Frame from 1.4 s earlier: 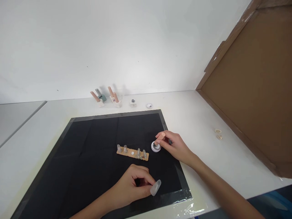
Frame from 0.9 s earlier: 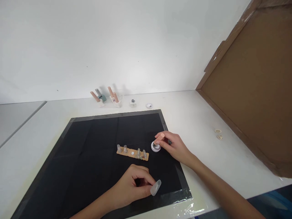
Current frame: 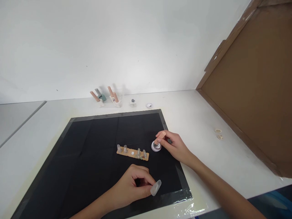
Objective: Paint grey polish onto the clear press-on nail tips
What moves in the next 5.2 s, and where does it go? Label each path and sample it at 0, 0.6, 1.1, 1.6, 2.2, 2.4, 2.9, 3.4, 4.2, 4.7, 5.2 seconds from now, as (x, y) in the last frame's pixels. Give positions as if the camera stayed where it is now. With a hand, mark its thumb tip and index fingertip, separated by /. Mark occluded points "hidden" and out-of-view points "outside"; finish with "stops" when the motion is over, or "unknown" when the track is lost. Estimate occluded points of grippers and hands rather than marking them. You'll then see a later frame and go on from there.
peach polish brush cap: (161, 137) (163, 135) (164, 134) (162, 135) (165, 133) (170, 133) (173, 146) (167, 151) (164, 157) (170, 147) (168, 141)
clear nail tip on metal stand: (156, 187) (156, 188) (156, 186) (155, 187) (155, 185) (150, 178) (146, 167) (149, 166) (148, 169) (149, 172) (158, 189)
left hand: (158, 189)/(158, 193) (158, 189)/(158, 193) (159, 187)/(157, 193) (159, 187)/(157, 192) (158, 186)/(157, 190) (153, 180)/(155, 182) (149, 171)/(150, 172) (148, 168)/(150, 171) (149, 169)/(151, 174) (150, 171)/(150, 177) (159, 190)/(159, 192)
right hand: (158, 138)/(157, 144) (161, 135)/(159, 141) (163, 133)/(162, 140) (160, 135)/(158, 141) (163, 131)/(162, 138) (173, 130)/(166, 131) (178, 142)/(172, 148) (167, 153)/(163, 151) (163, 158)/(161, 158) (170, 148)/(167, 147) (167, 138)/(166, 142)

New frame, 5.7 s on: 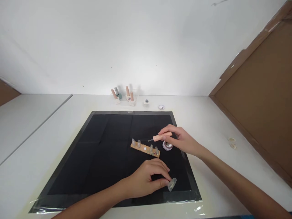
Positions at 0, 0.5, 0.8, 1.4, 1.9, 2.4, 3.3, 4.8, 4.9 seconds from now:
peach polish brush cap: (162, 136) (147, 136) (147, 136) (148, 134) (149, 137) (148, 135) (141, 140) (138, 141) (138, 141)
left hand: (171, 183)/(175, 185) (168, 184)/(171, 188) stops
right hand: (163, 137)/(159, 136) (147, 135)/(143, 137) (148, 136)/(144, 136) (149, 134)/(145, 135) (150, 137)/(147, 138) (149, 134)/(144, 136) (142, 139)/(142, 143) (137, 141)/(139, 143) (137, 141)/(139, 143)

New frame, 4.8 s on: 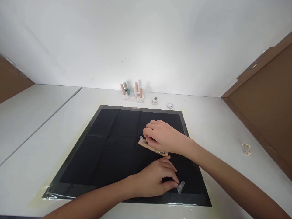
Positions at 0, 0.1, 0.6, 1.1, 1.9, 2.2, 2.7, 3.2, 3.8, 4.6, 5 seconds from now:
peach polish brush cap: (149, 139) (149, 139) (149, 139) (149, 138) (150, 138) (150, 139) (154, 142) (210, 137) (209, 160) (208, 161) (207, 150)
clear nail tip on metal stand: (181, 187) (181, 187) (180, 187) (180, 187) (181, 187) (181, 188) (181, 187) (180, 171) (184, 170) (183, 168) (182, 166)
left hand: (179, 186)/(181, 189) (179, 187)/(181, 190) (179, 186)/(180, 190) (180, 186)/(180, 189) (179, 186)/(181, 190) (179, 186)/(181, 190) (179, 186)/(182, 191) (181, 173)/(180, 174) (182, 171)/(183, 172) (181, 170)/(182, 171) (181, 168)/(180, 170)
right hand: (147, 138)/(150, 141) (147, 138)/(150, 140) (149, 136)/(151, 140) (150, 137)/(151, 140) (151, 137)/(151, 140) (152, 138)/(151, 142) (160, 142)/(153, 148) (207, 136)/(203, 137) (203, 160)/(207, 163) (203, 162)/(205, 163) (202, 149)/(203, 153)

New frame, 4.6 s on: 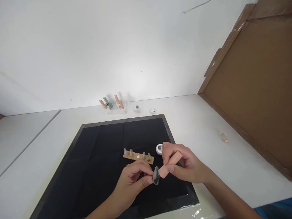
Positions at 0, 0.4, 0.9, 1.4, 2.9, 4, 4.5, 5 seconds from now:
peach polish brush cap: (170, 165) (171, 154) (168, 159) (167, 162) (168, 165) (168, 151) (168, 157) (169, 151)
left hand: (154, 178)/(155, 179) (153, 177)/(154, 178) (154, 176)/(155, 176) (154, 172)/(152, 176) (152, 174)/(150, 173) (152, 176)/(152, 174) (153, 180)/(152, 176) (151, 171)/(152, 170)
right hand: (166, 166)/(168, 167) (167, 153)/(168, 157) (164, 159)/(164, 161) (165, 163)/(163, 164) (165, 169)/(165, 169) (166, 152)/(165, 153) (163, 157)/(164, 159) (172, 156)/(168, 154)

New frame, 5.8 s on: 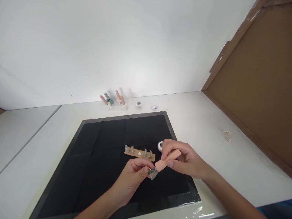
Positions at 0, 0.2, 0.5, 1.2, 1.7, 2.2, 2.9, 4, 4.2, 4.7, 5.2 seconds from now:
peach polish brush cap: (167, 160) (169, 159) (170, 158) (172, 157) (172, 162) (174, 154) (173, 148) (174, 151) (173, 158) (171, 155) (171, 156)
clear nail tip on metal stand: (153, 173) (154, 174) (154, 174) (155, 176) (158, 175) (159, 176) (160, 175) (158, 170) (158, 170) (159, 172) (160, 173)
left hand: (152, 168)/(154, 169) (151, 169)/(153, 170) (150, 169)/(153, 171) (152, 172)/(154, 172) (154, 175)/(155, 175) (154, 180)/(154, 176) (156, 184)/(154, 177) (155, 175)/(152, 174) (155, 174)/(153, 173) (155, 177)/(153, 175) (157, 179)/(155, 175)
right hand: (166, 162)/(164, 162) (167, 160)/(165, 162) (169, 158)/(169, 161) (168, 157)/(169, 160) (169, 162)/(169, 165) (170, 152)/(171, 157) (169, 146)/(170, 150) (170, 148)/(171, 152) (169, 156)/(171, 160) (166, 152)/(168, 157) (166, 154)/(168, 158)

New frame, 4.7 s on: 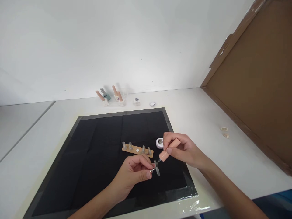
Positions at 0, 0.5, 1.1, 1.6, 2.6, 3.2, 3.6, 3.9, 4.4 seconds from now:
left hand: (153, 173)/(151, 171) (154, 175)/(153, 171) (155, 177)/(153, 172) (154, 177)/(153, 172) (154, 179)/(152, 173) (156, 181)/(153, 174) (156, 182)/(152, 176) (156, 181)/(153, 173) (154, 176)/(153, 171)
right hand: (165, 148)/(167, 152) (164, 150)/(167, 154) (164, 150)/(166, 153) (163, 150)/(166, 154) (163, 147)/(166, 151) (166, 147)/(167, 151) (166, 147)/(168, 152) (170, 145)/(167, 142) (171, 146)/(171, 146)

